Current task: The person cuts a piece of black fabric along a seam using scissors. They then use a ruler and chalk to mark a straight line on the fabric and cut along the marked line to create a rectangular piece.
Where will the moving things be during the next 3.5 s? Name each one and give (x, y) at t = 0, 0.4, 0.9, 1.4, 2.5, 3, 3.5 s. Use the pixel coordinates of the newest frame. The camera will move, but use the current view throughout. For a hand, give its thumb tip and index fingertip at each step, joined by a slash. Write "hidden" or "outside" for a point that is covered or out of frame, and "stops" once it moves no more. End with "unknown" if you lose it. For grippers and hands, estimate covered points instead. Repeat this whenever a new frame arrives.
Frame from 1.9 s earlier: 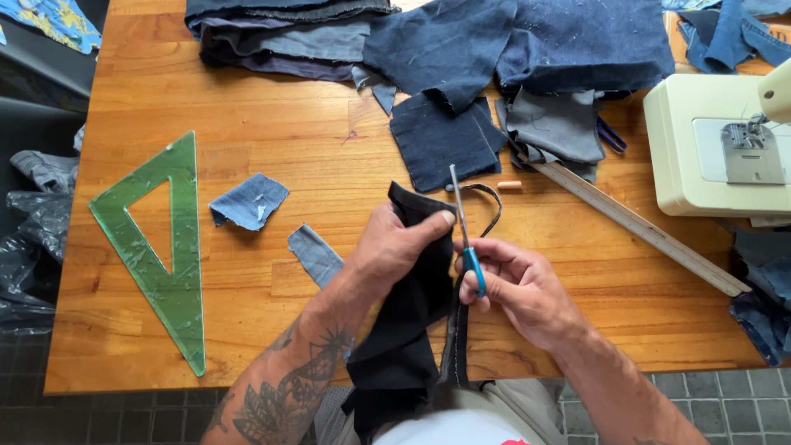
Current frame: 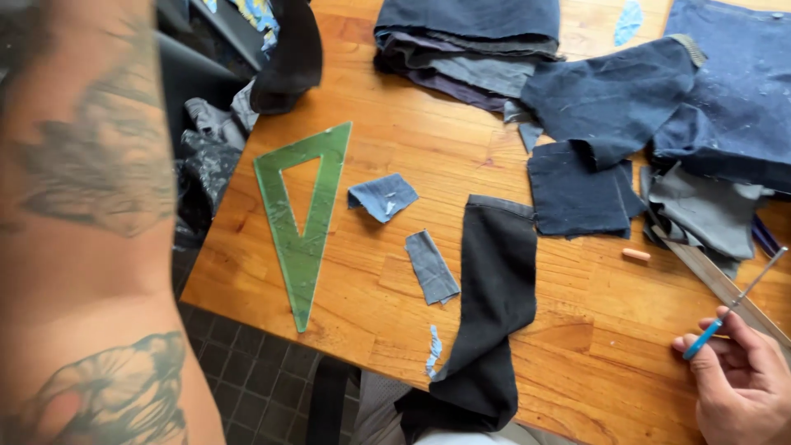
blue-handled scissors: (729, 311) (722, 339) (717, 327) (711, 307) (745, 207) (719, 205) (725, 210)
long black fabric strip: (492, 315) (492, 315) (492, 315) (492, 315) (578, 293) (575, 270) (578, 242)
black fabric seam offcut: hidden (300, 78) (143, 161) hidden hidden hidden hidden
gray fabric square: (707, 210) (707, 210) (707, 210) (707, 210) (672, 201) (670, 199) (663, 198)

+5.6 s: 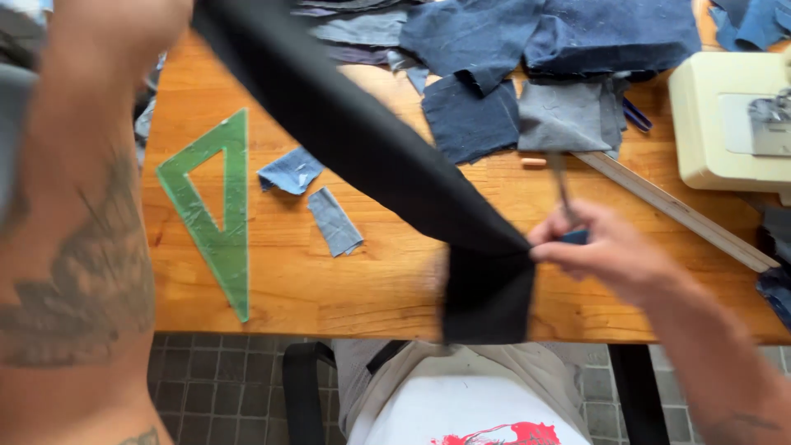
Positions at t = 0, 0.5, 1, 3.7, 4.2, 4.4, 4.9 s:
blue-handled scissors: (567, 210) (609, 199) (673, 227) (678, 219) (629, 245) (607, 256) (548, 287)
long black fabric strip: (389, 167) (429, 214) (439, 247) (544, 284) (556, 275) (554, 267) (534, 258)
white triangular scale ruler: (674, 210) (674, 210) (674, 210) (643, 196) (606, 222) (590, 234) (546, 265)
left hand: outside/(182, 10) (249, 164)/(247, 163) (239, 215)/(235, 211) (520, 354)/(529, 292) (606, 379)/(618, 292) (624, 364)/(622, 275) (474, 369)/(484, 294)
right hand: (533, 254)/(558, 235) (583, 252)/(620, 235) (634, 287)/(686, 273) (682, 219)/(680, 199) unknown

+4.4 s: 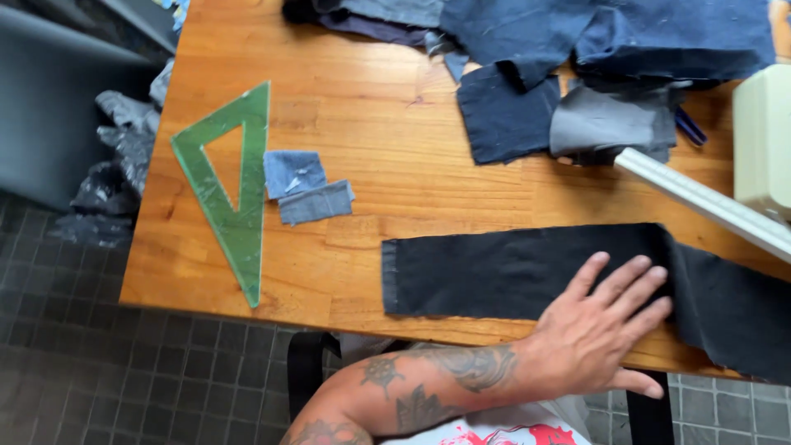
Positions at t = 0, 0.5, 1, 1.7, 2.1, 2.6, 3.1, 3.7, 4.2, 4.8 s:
blue-handled scissors: (653, 282) (591, 310) (542, 247) (592, 192) stops
long black fabric strip: (581, 278) (563, 268) (536, 298) stops
white triangular scale ruler: (632, 250) (579, 280) (492, 253) (499, 261) (478, 258) (464, 254) (447, 249) (451, 249) stops
small peach chalk stick: (565, 159) hidden hidden (575, 161) (554, 198) (559, 177) (475, 207) (446, 236) (445, 242) (449, 233)
left hand: (657, 394)/(665, 301) (496, 381)/(514, 306) (481, 345)/(479, 309) (377, 246)/(375, 241) (364, 253)/(357, 240) (348, 245)/(343, 242) stops

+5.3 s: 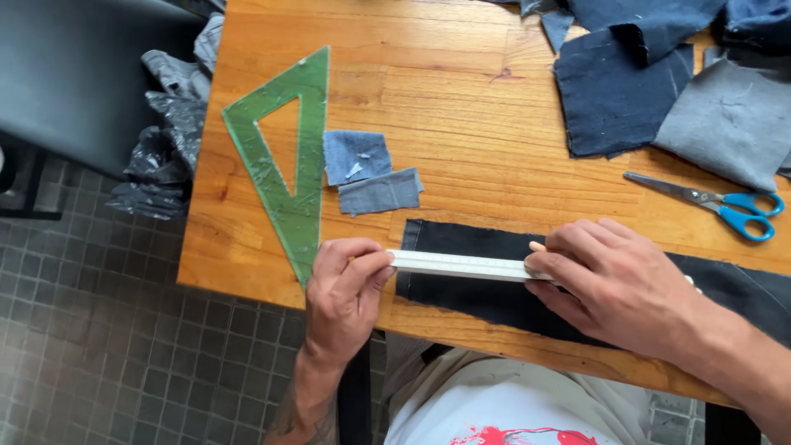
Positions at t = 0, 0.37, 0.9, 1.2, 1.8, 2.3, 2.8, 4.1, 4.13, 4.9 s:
white triangular scale ruler: (525, 271) (418, 284) (393, 362) (393, 362) (397, 349) (389, 343) (489, 278) (538, 249) (537, 249) (544, 258)
small peach chalk stick: (538, 247) (483, 297) (530, 233) (528, 232) (530, 234) (540, 237) (565, 271) (602, 256) (601, 255) (547, 240)
left hand: (389, 266)/(389, 258) (411, 284)/(369, 223) (418, 293)/(401, 241) (423, 285)/(415, 231) (423, 277)/(417, 225) (411, 270)/(408, 222) (434, 255)/(434, 259) (409, 243)/(409, 228) stops
right hand: (527, 284)/(533, 269) (467, 329)/(468, 311) (528, 261)/(515, 251) (529, 255)/(515, 248) (530, 255)/(517, 253) (540, 257)/(527, 259) (571, 340)/(563, 292) (621, 276)/(596, 267) (620, 274)/(596, 267) (555, 245)/(548, 232)

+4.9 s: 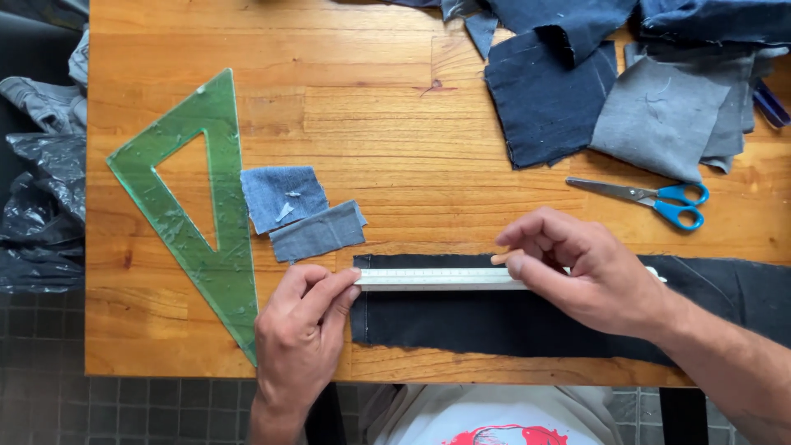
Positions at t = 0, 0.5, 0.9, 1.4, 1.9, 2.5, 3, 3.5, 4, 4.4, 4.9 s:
white triangular scale ruler: (501, 279) (496, 278) (496, 277) (508, 278) (601, 282) (611, 281) stops
small peach chalk stick: (501, 258) (482, 260) (481, 261) (505, 234) (648, 231) (652, 244) (598, 259) (605, 264) (676, 268) (700, 269) (700, 273)
left hand: (353, 285)/(355, 271) (353, 286)/(357, 273) (358, 287)/(356, 270) (357, 288)/(358, 273) (470, 283)/(470, 276) (475, 276)/(477, 270) (477, 279)/(479, 269) (475, 278)/(480, 269) (471, 279)/(475, 268) (461, 274)/(466, 265) (460, 273)/(466, 265)
right hand: (510, 264)/(501, 250) (496, 265)/(485, 264) (494, 266)/(484, 263) (525, 243)/(517, 236) (664, 244)/(662, 236) (673, 260)/(668, 250) (616, 262)/(604, 264) (621, 267)/(616, 266) (694, 271)/(682, 270) (722, 271)/(710, 275) (720, 271)/(713, 280)

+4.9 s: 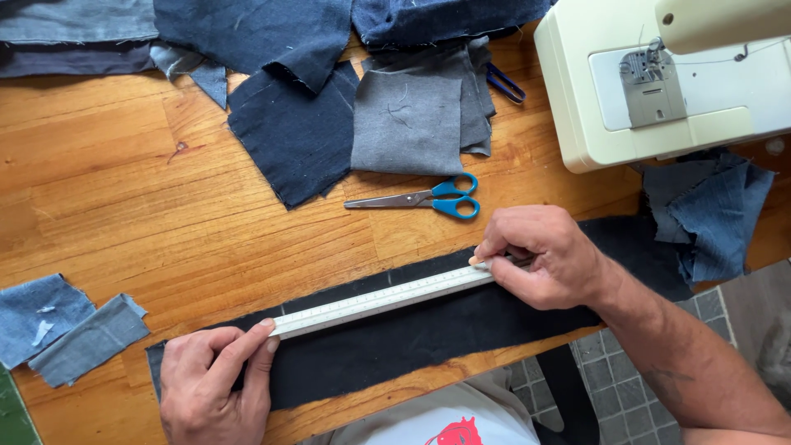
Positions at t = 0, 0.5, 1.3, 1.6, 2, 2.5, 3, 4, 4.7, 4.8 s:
long black fabric strip: (426, 318) (426, 318) (426, 318) (426, 318) (428, 322) (370, 339) (281, 373) (274, 370) stops
white triangular scale ruler: (410, 293) (409, 292) (407, 292) (408, 293) (417, 295) (361, 310) (356, 318) (398, 306) (435, 297) (432, 297)
small peach chalk stick: (476, 261) (480, 252) (489, 245) (495, 240) (545, 225) (503, 263) (488, 274) (543, 262) (549, 248) (534, 253)
left hand: (268, 329)/(267, 321) (265, 327)/(266, 322) (265, 327)/(267, 320) (266, 328)/(266, 320) (223, 341)/(162, 317) (132, 367)/(111, 371) outside (252, 338)/(245, 336) (293, 331)/(288, 325) (297, 330)/(292, 324)
right hand: (490, 255)/(487, 265) (497, 248)/(487, 256) (502, 240)/(499, 254) (508, 229)/(506, 241) (554, 238)/(563, 224) (502, 286)/(491, 272) (485, 295)/(481, 285) (534, 282)/(532, 271) (561, 260)/(556, 249) (541, 261)/(543, 244)

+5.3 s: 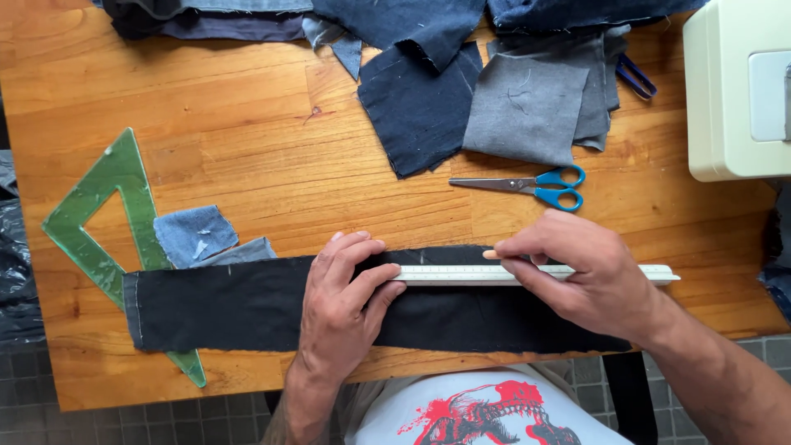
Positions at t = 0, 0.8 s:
white triangular scale ruler: (525, 274) (551, 275)
small peach chalk stick: (492, 255) (523, 249)
left hand: (401, 280)/(395, 271) (419, 278)/(412, 268)
right hand: (508, 260)/(502, 256) (540, 254)/(531, 247)

